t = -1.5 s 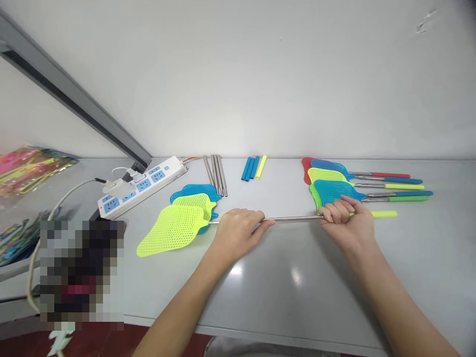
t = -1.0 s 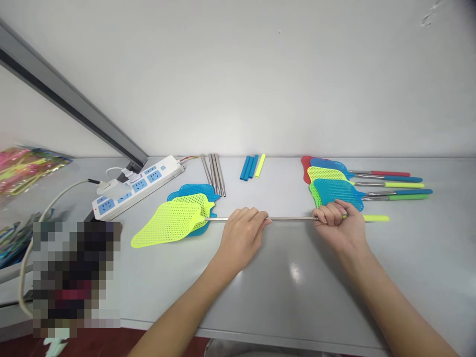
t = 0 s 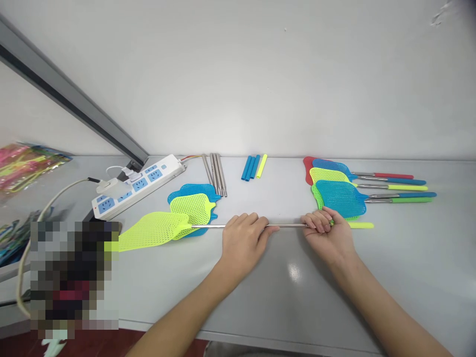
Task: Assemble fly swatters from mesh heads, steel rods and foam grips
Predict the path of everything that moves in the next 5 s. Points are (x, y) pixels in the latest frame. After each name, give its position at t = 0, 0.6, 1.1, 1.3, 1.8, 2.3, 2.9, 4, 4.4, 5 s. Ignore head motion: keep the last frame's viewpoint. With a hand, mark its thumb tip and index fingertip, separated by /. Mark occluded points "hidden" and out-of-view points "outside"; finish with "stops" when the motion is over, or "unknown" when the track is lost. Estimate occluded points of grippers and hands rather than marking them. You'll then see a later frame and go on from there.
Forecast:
neon yellow fly swatter with steel rod and yellow grip: (248, 226) (249, 227) (253, 234) (256, 234) (258, 236) stops
left hand: (274, 227)/(265, 230) (274, 228)/(267, 232) (281, 232)/(270, 240) (283, 233)/(271, 241) (285, 233)/(274, 241) (284, 233)/(273, 241) (281, 231)/(271, 240) (279, 231)/(271, 240) (279, 233)/(272, 239) (280, 237)/(273, 239)
right hand: (323, 209)/(332, 224) (323, 208)/(332, 222) (327, 207)/(340, 220) (332, 205)/(345, 220) (332, 203)/(346, 215) (338, 200)/(352, 213) (335, 201)/(349, 214) (331, 202)/(345, 214) stops

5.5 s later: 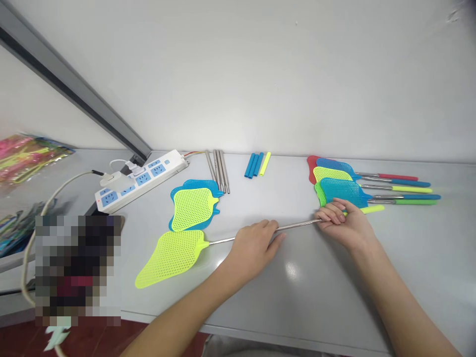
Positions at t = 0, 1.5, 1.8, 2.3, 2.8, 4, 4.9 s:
neon yellow fly swatter with steel rod and yellow grip: (263, 232) (265, 232) (265, 231) (265, 232) (265, 231) (273, 235) (279, 240)
left hand: (282, 235)/(276, 236) (283, 238)/(275, 237) (283, 238)/(275, 237) (283, 238)/(275, 237) (283, 237)/(274, 237) (288, 236)/(280, 242) (293, 240)/(283, 246)

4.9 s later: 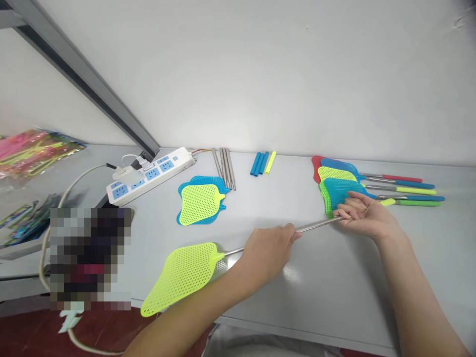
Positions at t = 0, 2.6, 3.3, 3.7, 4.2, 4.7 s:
neon yellow fly swatter with steel rod and yellow grip: (283, 236) (301, 234) (294, 237) (292, 234) stops
left hand: (298, 235)/(287, 241) (293, 239)/(283, 250) (288, 238)/(280, 249) (286, 234)/(279, 244) stops

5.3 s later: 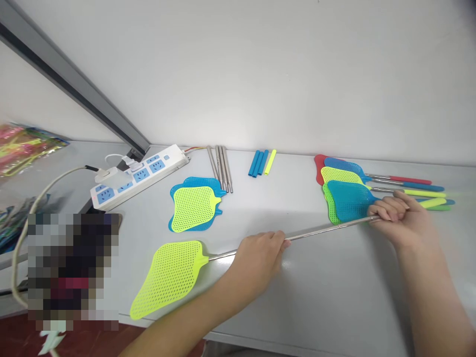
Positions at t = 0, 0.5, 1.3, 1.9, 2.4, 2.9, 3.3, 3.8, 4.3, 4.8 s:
neon yellow fly swatter with steel rod and yellow grip: (291, 238) (288, 236) (253, 239) (282, 249) (285, 251) (282, 253) (281, 251) (280, 250) (289, 250) (283, 254)
left hand: (285, 242)/(279, 253) (277, 240)/(277, 248) (283, 235)/(273, 243) (292, 249)/(289, 261) (296, 251)/(289, 262) (295, 251)/(287, 263) (295, 250)/(286, 264) (294, 249)/(285, 263) (297, 248)/(288, 258) (298, 252)/(289, 261)
right hand: (393, 198)/(407, 212) (407, 195)/(410, 212) (364, 194)/(371, 212) (402, 194)/(410, 214) (414, 198)/(421, 213) (413, 196)/(420, 213) (410, 197)/(417, 214) (406, 196)/(414, 213) (412, 198)/(421, 214) (403, 200)/(415, 214)

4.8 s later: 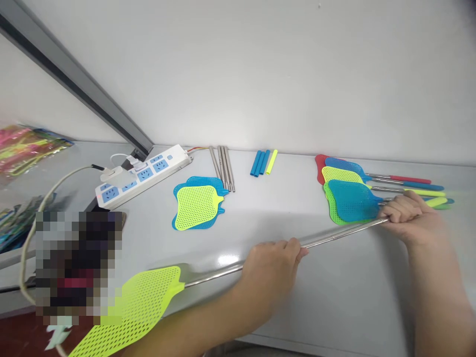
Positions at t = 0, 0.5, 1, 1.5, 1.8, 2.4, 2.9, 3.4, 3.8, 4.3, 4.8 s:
neon yellow fly swatter with steel rod and yellow grip: (286, 253) (290, 253) (293, 253) (295, 253) (295, 254) (294, 254) (294, 251) (288, 250) (282, 247) (259, 252) (250, 256)
left hand: (300, 251)/(292, 259) (301, 253)/(291, 260) (303, 254)/(292, 262) (304, 255)/(291, 263) (304, 256)/(292, 263) (302, 255)/(290, 264) (299, 253)/(289, 263) (296, 249)/(286, 261) (293, 247)/(284, 260) (290, 242)/(282, 255) (292, 243)/(282, 255)
right hand: (406, 199)/(418, 214) (417, 202)/(430, 216) (425, 204)/(439, 218) (430, 204)/(445, 220) (430, 204)/(446, 220) (430, 204)/(446, 220) (425, 204)/(441, 219) (415, 202)/(430, 216) (408, 201)/(421, 213) (388, 194)/(397, 205) (378, 193)/(387, 206)

